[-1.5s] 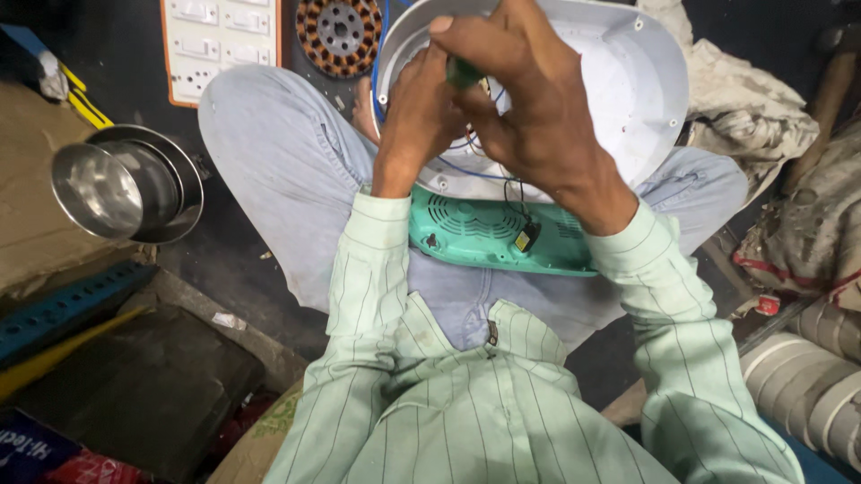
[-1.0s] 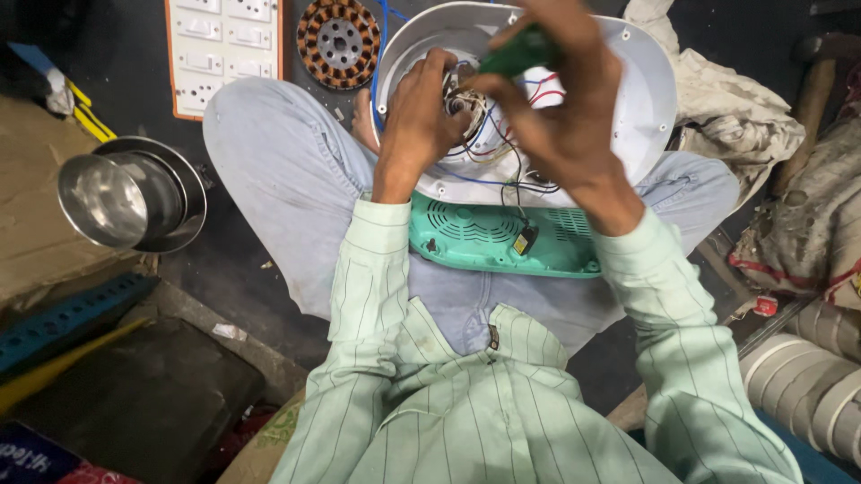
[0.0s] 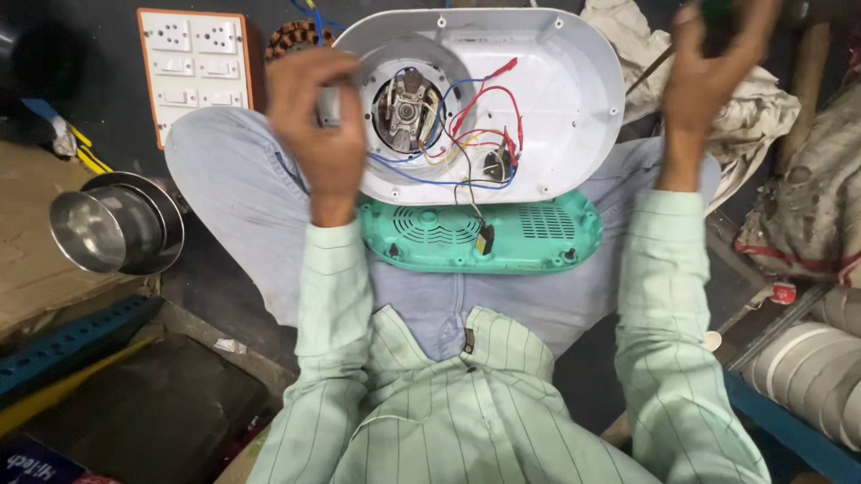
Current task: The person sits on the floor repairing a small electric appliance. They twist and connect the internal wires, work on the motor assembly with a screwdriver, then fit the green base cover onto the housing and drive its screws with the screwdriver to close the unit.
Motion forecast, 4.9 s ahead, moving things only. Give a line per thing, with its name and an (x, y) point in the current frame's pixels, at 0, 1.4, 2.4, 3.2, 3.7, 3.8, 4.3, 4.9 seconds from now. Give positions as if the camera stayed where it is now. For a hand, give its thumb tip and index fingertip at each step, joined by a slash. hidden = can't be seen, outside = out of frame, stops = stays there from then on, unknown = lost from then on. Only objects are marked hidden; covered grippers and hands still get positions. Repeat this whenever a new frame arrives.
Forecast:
red and multicoloured internal wires: (487, 126) (507, 125) (483, 169) (487, 162) (486, 167) stops
left hand: (343, 79)/(350, 61) (489, 124)/(495, 94) (442, 196)/(456, 193) (453, 193)/(462, 187) stops
right hand: (680, 30)/outside (532, 134)/(534, 120) (517, 171)/(521, 148) (522, 151)/(522, 147) (531, 158)/(524, 136) (531, 141)/(527, 124) (513, 148)/(516, 137) (506, 147)/(507, 133)

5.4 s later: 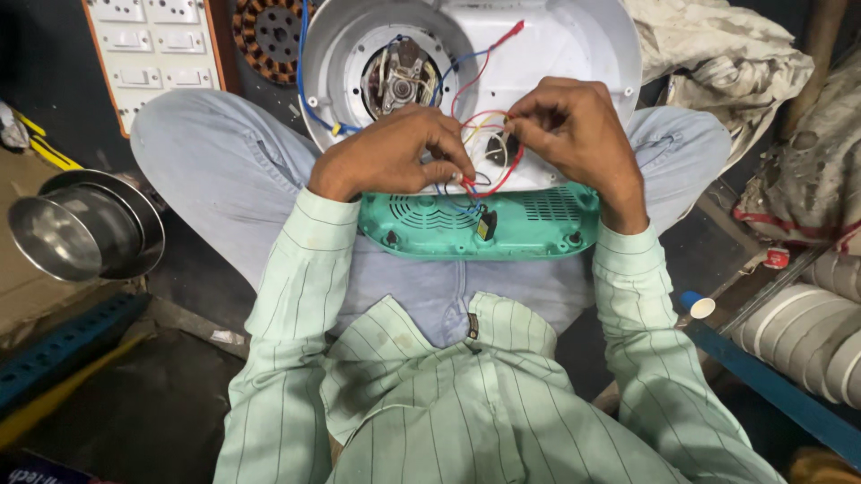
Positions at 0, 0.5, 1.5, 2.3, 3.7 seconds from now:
white appliance housing with motor: (470, 78) (467, 77) (472, 77) (478, 77) (516, 37)
red and multicoloured internal wires: (490, 153) (484, 155) (484, 132) stops
left hand: (456, 185)/(466, 180) (456, 187)/(466, 181) (386, 52)/(392, 25) (319, 9)/(308, 1) (306, 8)/outside
right hand: (512, 129)/(514, 116) (506, 137)/(508, 124) (602, 57)/(611, 43) (638, 86)/(596, 54) (643, 85)/outside

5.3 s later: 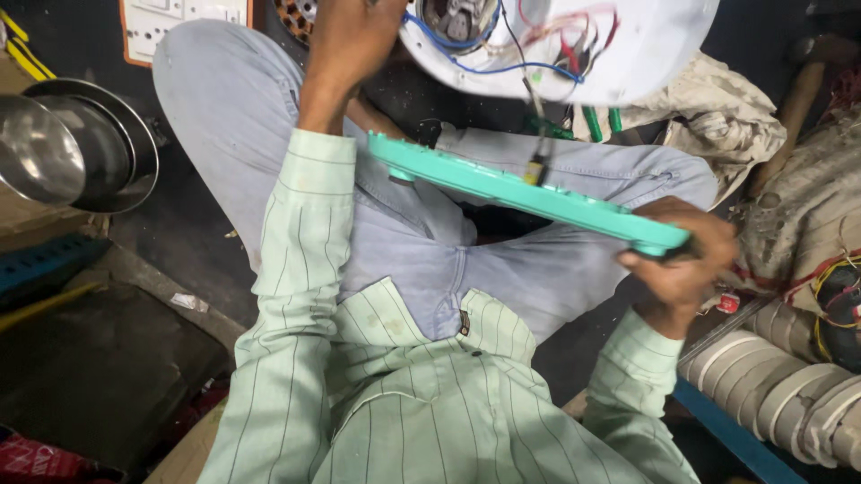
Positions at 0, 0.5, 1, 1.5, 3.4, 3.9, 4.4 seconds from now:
white appliance housing with motor: (558, 30) (536, 57) outside hidden hidden hidden hidden
green vented base cover: (525, 195) (552, 179) (549, 51) (566, 42) (530, 35) (529, 40) (528, 46)
left hand: outside (391, 27)/outside outside outside outside unknown
right hand: (616, 257)/(651, 218) (711, 238)/(704, 199) (663, 47)/(691, 13) (696, 32)/(714, 3) unknown

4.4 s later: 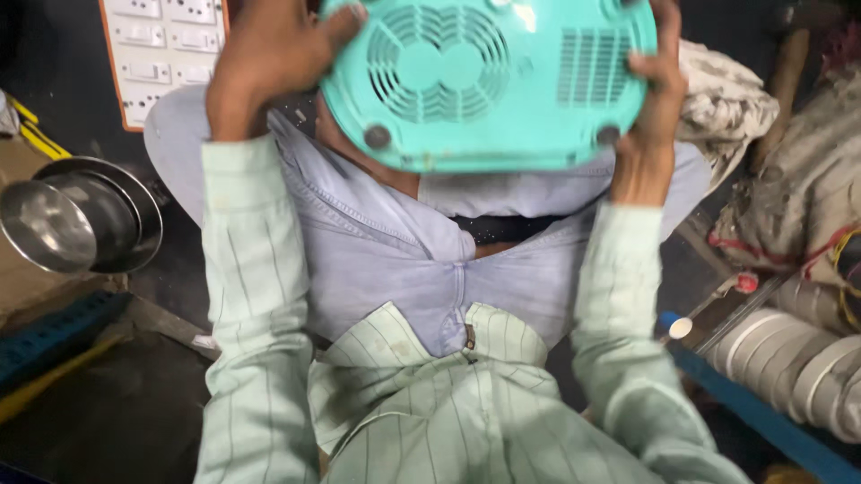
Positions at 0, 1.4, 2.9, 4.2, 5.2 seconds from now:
green vented base cover: (487, 74) (504, 128) (494, 133) (504, 110) (487, 126)
small metal screw: hidden outside (505, 37) hidden hidden
left hand: (356, 15)/outside (412, 50)/outside (392, 75)/(399, 33) (393, 57)/outside (380, 59)/(420, 3)
right hand: (637, 63)/outside outside (519, 47)/(504, 26) outside (621, 62)/(622, 42)

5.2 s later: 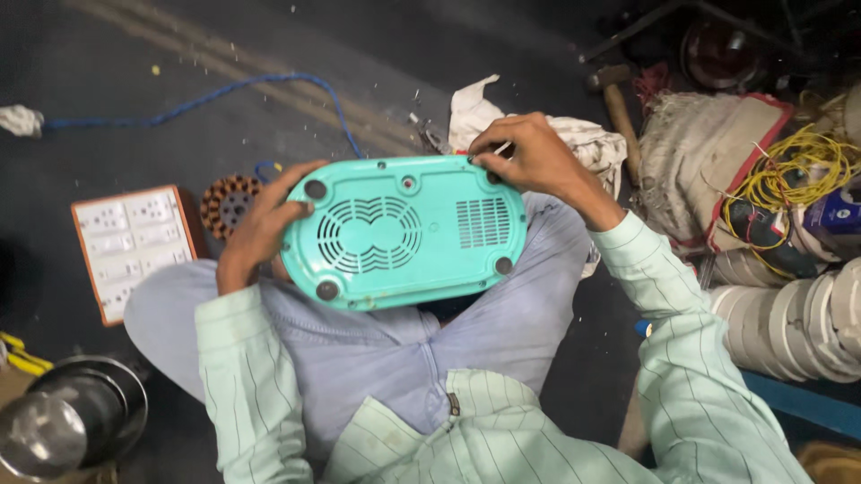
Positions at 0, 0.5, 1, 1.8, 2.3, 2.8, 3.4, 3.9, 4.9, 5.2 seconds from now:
green vented base cover: (404, 231) (409, 228) (417, 225) (396, 236) (410, 225) (413, 228) (413, 225) stops
small metal screw: hidden hidden hidden hidden hidden hidden (429, 83) (453, 219) (355, 313) hidden
left hand: (305, 213)/(325, 168) (306, 211)/(326, 167) (297, 192)/(327, 160) (264, 175)/(281, 156) (301, 184)/(298, 160) (303, 188)/(323, 167) (303, 191)/(331, 169) (299, 190)/(316, 174) (311, 188)/(320, 173) (313, 190)/(321, 175)
right hand: (478, 161)/(472, 149) (474, 169)/(470, 156) (326, 251)/(307, 241) (299, 246)/(271, 231) (455, 84)/(453, 72) (437, 99)/(433, 92) (430, 78)/(426, 71) (463, 214)/(463, 219) (379, 308)/(351, 309) (399, 283)/(388, 268)

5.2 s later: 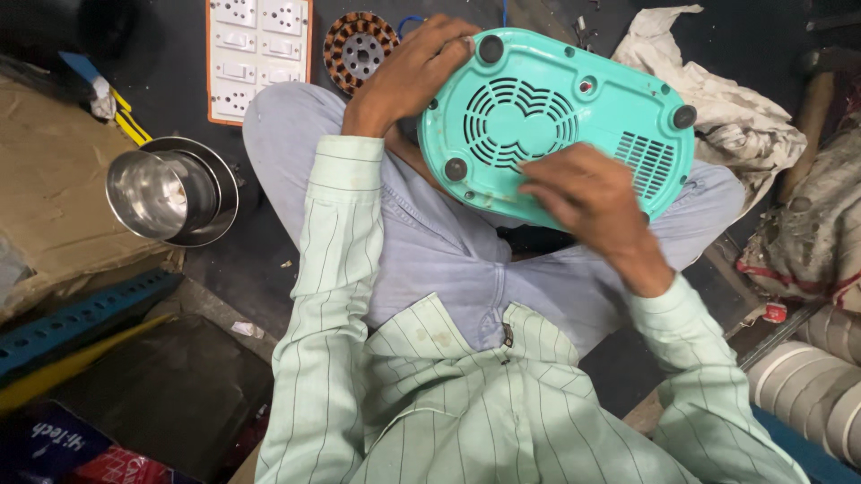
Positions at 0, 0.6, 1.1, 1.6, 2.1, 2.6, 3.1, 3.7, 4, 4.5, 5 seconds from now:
green vented base cover: (557, 132) (558, 135) (564, 130) (551, 139) (544, 140) (540, 137) (539, 137) (545, 137) (550, 135) stops
small metal screw: hidden hidden hidden (749, 79) (742, 90) (687, 178) (691, 172) (695, 166) (697, 163) hidden hidden
left hand: (469, 54)/(477, 42) (462, 48)/(476, 38) (461, 47)/(474, 45) (453, 45)/(461, 49) (448, 44)/(452, 54) (445, 44)/(450, 58) (447, 47)/(452, 58) (450, 44)/(456, 58) (452, 42)/(456, 56) (442, 65)/(470, 37) (441, 67)/(462, 43)
right hand: (523, 189)/(523, 168) (613, 6)/outside (597, 4)/outside (764, 73)/(757, 78) (756, 95)/(758, 91) (690, 187)/(696, 169) (674, 188)/(692, 155) (694, 173)/(699, 134) (704, 173)/(696, 143) (724, 170)/(687, 124) (701, 162)/(682, 125)

